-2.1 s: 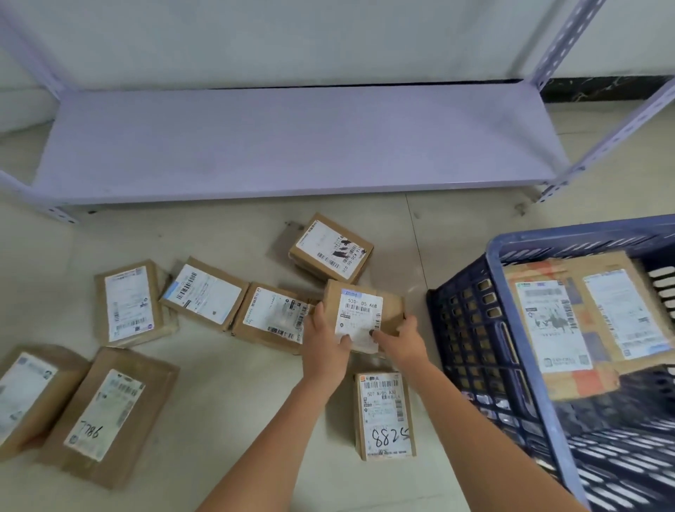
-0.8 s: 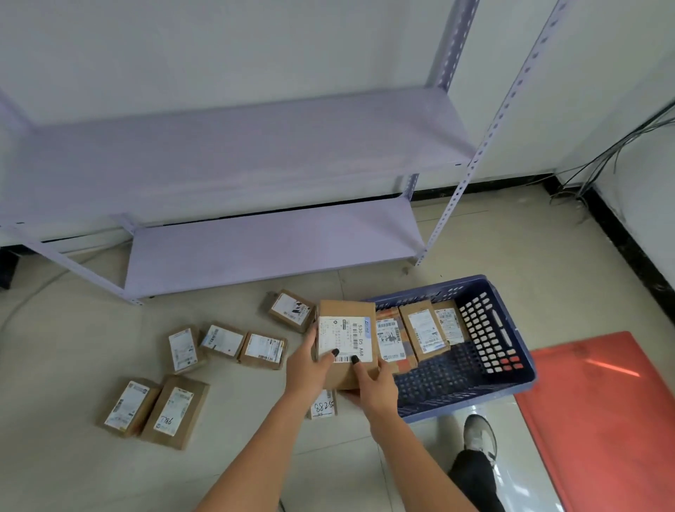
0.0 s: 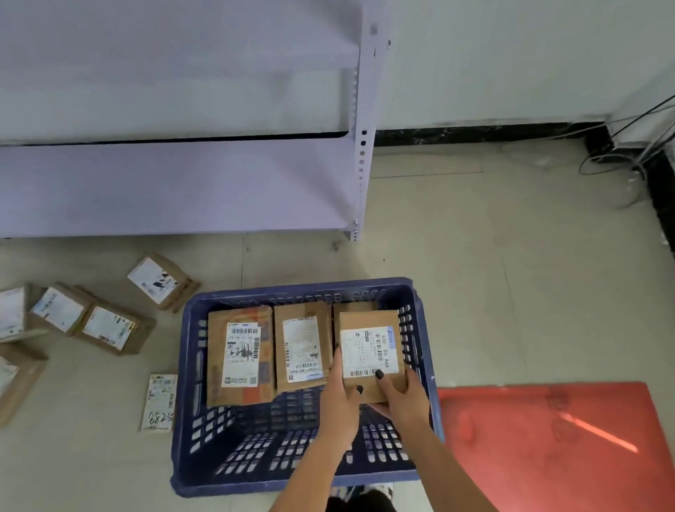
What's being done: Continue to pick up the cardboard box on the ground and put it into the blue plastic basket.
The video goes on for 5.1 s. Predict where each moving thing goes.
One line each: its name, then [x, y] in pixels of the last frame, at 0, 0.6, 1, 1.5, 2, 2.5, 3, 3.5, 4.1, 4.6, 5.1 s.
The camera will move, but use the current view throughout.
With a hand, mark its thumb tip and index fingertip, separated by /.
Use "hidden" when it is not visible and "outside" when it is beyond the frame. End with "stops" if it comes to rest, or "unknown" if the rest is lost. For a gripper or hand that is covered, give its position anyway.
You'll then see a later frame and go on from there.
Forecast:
small cardboard box with crosswise blue-marked label: [371, 352] [354, 327] stops
cardboard box with black-scribbled label: [158, 281] [158, 281] [158, 281] [158, 281] [158, 281] [158, 281] [158, 281] [158, 281] [133, 285] [2, 366] outside
left hand: [357, 389]/[340, 343] [346, 366]/[340, 330] [337, 347]/[330, 327] [267, 362]/[261, 332] [68, 429]/[63, 389] outside outside [87, 329]/[92, 311] [131, 309]/[125, 295] outside outside
right hand: [381, 380]/[397, 363] [361, 347]/[376, 336] [366, 349]/[394, 340] [314, 356]/[345, 316] [137, 437]/[183, 369] outside/[45, 437] outside/[49, 364] [102, 319]/[137, 294] [141, 302]/[158, 297] outside/[28, 381] outside

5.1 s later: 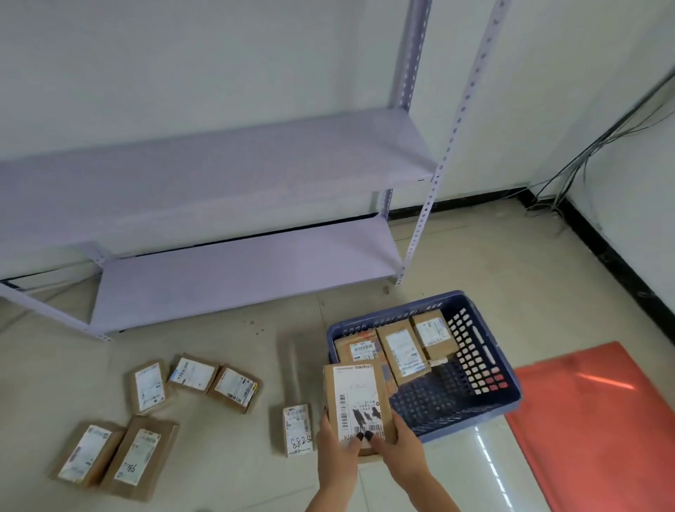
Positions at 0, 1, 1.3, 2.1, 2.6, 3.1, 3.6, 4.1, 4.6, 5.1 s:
cardboard box with black-scribbled label: [359, 404] [505, 390] [480, 373] [458, 380] stops
left hand: [355, 439]/[332, 407] [497, 403]/[471, 378] [480, 392]/[457, 376] [453, 399]/[444, 389] [456, 391]/[435, 369] [460, 383]/[436, 368] [469, 394]/[442, 378] [478, 418]/[452, 401] [263, 468]/[243, 434] [177, 460]/[173, 432]
right hand: [367, 431]/[382, 406] [507, 419]/[515, 414] [495, 389]/[495, 378] [471, 387]/[474, 382] [478, 393]/[478, 386] [467, 398]/[466, 388] [487, 394]/[472, 380] [477, 408]/[451, 390] [292, 454]/[298, 403] [228, 449]/[241, 415]

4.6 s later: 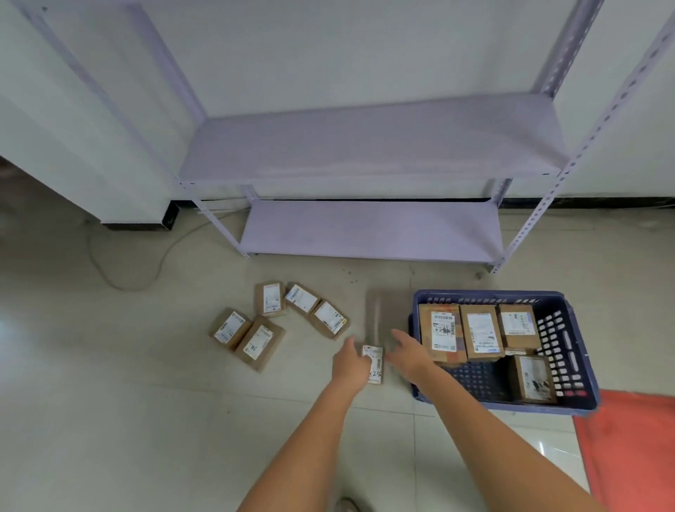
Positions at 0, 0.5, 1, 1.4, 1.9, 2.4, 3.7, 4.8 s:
taped cardboard box with yellow-cornered label: [330, 318] [330, 318] [330, 318] [331, 320] [331, 331] [339, 325] [545, 374] [543, 378]
left hand: [366, 354]/[353, 333] [306, 338]/[303, 323] [299, 328]/[296, 317] [319, 322]/[308, 317] [325, 327]/[314, 324] [329, 324]/[315, 304] [544, 374]/[527, 355] [536, 375]/[519, 366]
right hand: [383, 354]/[392, 328] [338, 343]/[347, 327] [325, 326]/[338, 310] [332, 317]/[341, 306] [334, 324]/[338, 319] [340, 324]/[348, 313] [568, 384]/[570, 373] [556, 386]/[553, 370]

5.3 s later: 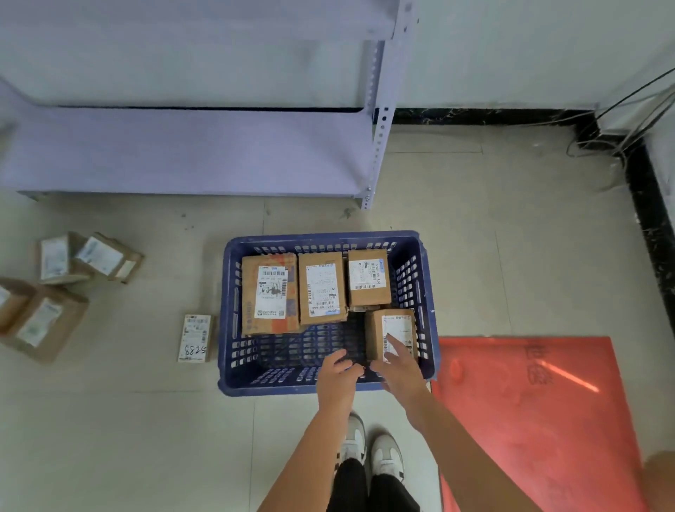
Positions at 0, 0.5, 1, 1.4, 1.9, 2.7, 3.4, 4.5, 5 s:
cardboard box with large white label: [59, 258] [59, 258] [59, 258] [59, 258] [59, 258] [59, 258] [66, 253] outside outside
cardboard box with blue-striped label: [105, 257] [105, 257] [105, 257] [105, 257] [105, 257] [105, 257] [120, 255] hidden [127, 258]
left hand: [361, 371]/[348, 354] outside/[216, 498] outside outside outside outside/[5, 269] [80, 258]/[51, 243] outside outside
right hand: [372, 370]/[376, 342] outside/[291, 449] outside outside outside [20, 273]/[54, 255] [86, 274]/[103, 232] outside outside

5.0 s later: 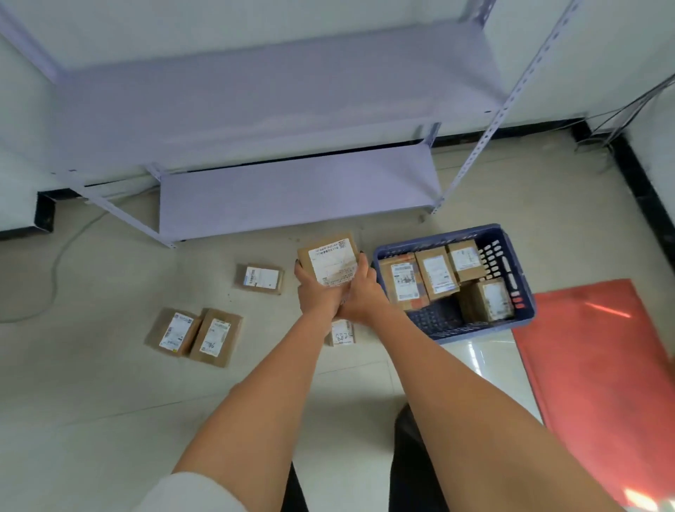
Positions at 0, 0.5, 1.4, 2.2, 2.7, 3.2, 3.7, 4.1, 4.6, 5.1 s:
cardboard box with large white label: [331, 263] [448, 275] [509, 293] [460, 315] [447, 315] stops
left hand: [354, 275]/[304, 258] [475, 291]/[419, 267] [509, 289]/[473, 276] [443, 318]/[435, 308] [433, 320]/[426, 315] [434, 322]/[427, 317] [438, 323]/[425, 321] [443, 322]/[432, 312] [363, 334]/[358, 321] [329, 349]/[322, 332]
right hand: [324, 310]/[361, 249] [446, 318]/[477, 268] [530, 299]/[532, 291] [475, 320]/[481, 302] [464, 316]/[466, 302] [460, 322]/[462, 314] [467, 317]/[468, 320] [470, 321]/[465, 315] [381, 331]/[384, 308] [349, 342]/[352, 320]

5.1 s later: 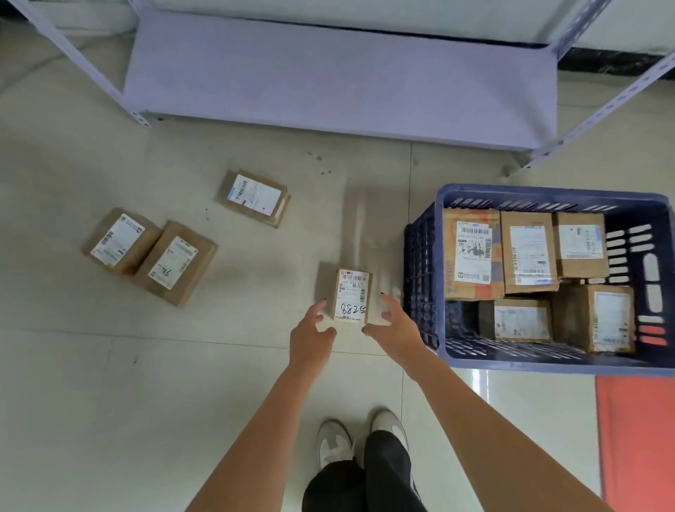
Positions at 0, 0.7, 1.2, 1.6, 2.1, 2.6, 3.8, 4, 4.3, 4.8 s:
cardboard box marked 8825: [352, 296] [355, 298] [342, 291] [412, 273] [563, 327] [517, 340] [461, 318] [454, 317] [451, 319] [466, 317]
left hand: [328, 331]/[325, 299] [346, 314]/[342, 300] [335, 314]/[314, 287] [380, 302]/[381, 249] [528, 326]/[514, 282] [490, 337]/[478, 316] [471, 332]/[431, 310] [474, 331]/[431, 309] [465, 338]/[439, 320] [465, 335]/[459, 323]
right hand: [367, 329]/[379, 292] [350, 322]/[359, 309] [339, 325]/[352, 309] [447, 275]/[461, 266] [589, 340]/[583, 318] [538, 343]/[534, 334] [470, 326]/[475, 324] [467, 329]/[470, 326] [466, 333]/[468, 324] [474, 343]/[478, 322]

